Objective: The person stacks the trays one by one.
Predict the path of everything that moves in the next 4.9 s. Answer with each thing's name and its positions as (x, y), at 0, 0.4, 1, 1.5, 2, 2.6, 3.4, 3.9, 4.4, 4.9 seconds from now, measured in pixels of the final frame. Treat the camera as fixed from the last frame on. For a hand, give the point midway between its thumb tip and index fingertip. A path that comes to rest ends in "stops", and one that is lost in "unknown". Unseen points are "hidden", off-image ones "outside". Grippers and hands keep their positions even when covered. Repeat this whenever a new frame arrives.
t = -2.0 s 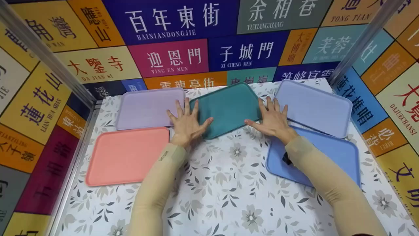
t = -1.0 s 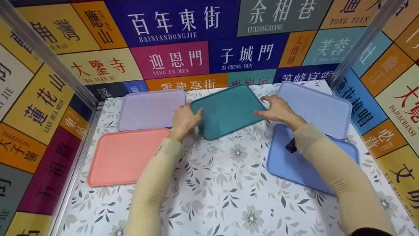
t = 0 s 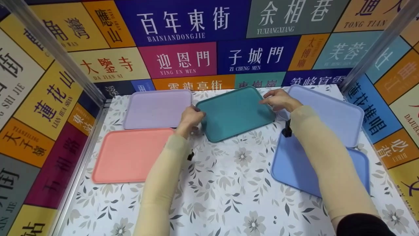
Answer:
dark green tray: (235, 114) (235, 114) (236, 114) (236, 109) (237, 108) (237, 107) (233, 101) (235, 103) (236, 103) (233, 106)
left hand: (206, 110) (207, 110) (204, 110) (203, 107) (203, 104) (204, 102) (202, 103) (204, 104) (205, 104) (199, 98)
right hand: (265, 98) (263, 98) (266, 101) (272, 100) (274, 99) (277, 98) (266, 109) (256, 113) (258, 111) (263, 109)

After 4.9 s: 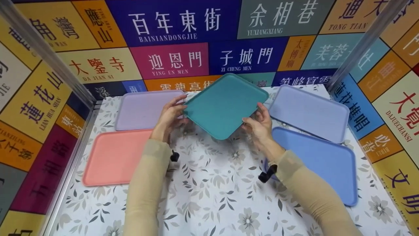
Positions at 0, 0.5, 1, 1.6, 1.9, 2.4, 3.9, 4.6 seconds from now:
dark green tray: (226, 106) (218, 114) (221, 114) (224, 115) stops
left hand: (192, 98) (196, 99) (201, 103) (204, 109) (204, 111) (205, 114) (191, 114) (163, 122)
right hand: (254, 108) (252, 107) (253, 104) (251, 106) (250, 107) (249, 109) (233, 113) (199, 129)

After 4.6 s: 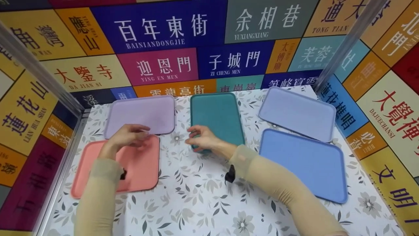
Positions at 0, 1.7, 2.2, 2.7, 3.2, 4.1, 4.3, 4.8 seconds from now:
coral pink tray: (126, 164) (126, 164) (120, 164) (119, 160) (126, 150) (145, 132) (148, 130) (155, 122)
left hand: (154, 129) (90, 158) (89, 160) (85, 159) (89, 148) (108, 129) (111, 128) (118, 122)
right hand: (191, 134) (158, 154) (160, 156) (162, 152) (170, 140) (185, 121) (188, 118) (199, 111)

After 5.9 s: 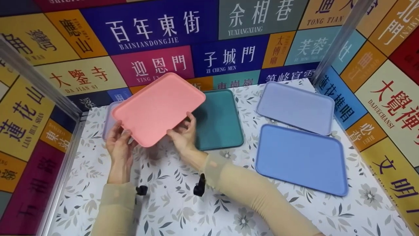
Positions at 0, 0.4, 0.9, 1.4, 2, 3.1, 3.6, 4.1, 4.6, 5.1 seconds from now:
coral pink tray: (159, 109) (162, 109) (164, 109) (167, 109) (163, 121) (182, 120) (196, 118) (208, 117) (214, 115) (216, 117)
left hand: (132, 123) (136, 123) (137, 124) (129, 125) (138, 119) (160, 119) (173, 118) (186, 118) (195, 117) (196, 117)
right hand: (182, 118) (184, 119) (187, 115) (195, 111) (197, 116) (213, 113) (225, 112) (236, 111) (242, 110) (242, 111)

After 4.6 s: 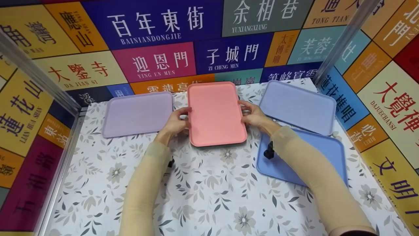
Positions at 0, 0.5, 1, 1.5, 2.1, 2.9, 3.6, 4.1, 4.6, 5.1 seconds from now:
left hand: (196, 114) (197, 115) (196, 116) (198, 115) (211, 117) (238, 125) (260, 134) (266, 140) stops
right hand: (244, 109) (243, 110) (243, 112) (244, 115) (259, 117) (301, 127) (331, 141) (343, 150) (341, 155) unknown

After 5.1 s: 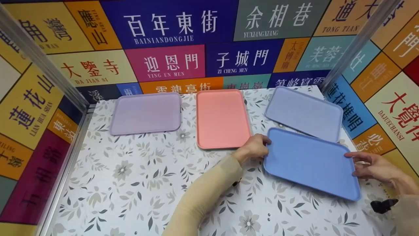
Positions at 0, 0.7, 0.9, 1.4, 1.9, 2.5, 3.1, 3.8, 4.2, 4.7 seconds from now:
medium blue tray: (310, 163) (310, 156) (308, 151) (301, 140) (295, 124) (288, 109) (286, 108) (287, 111) (281, 114) (272, 125)
left hand: (271, 145) (273, 136) (271, 131) (266, 123) (261, 114) (257, 110) (257, 112) (248, 109) (242, 101) (244, 109)

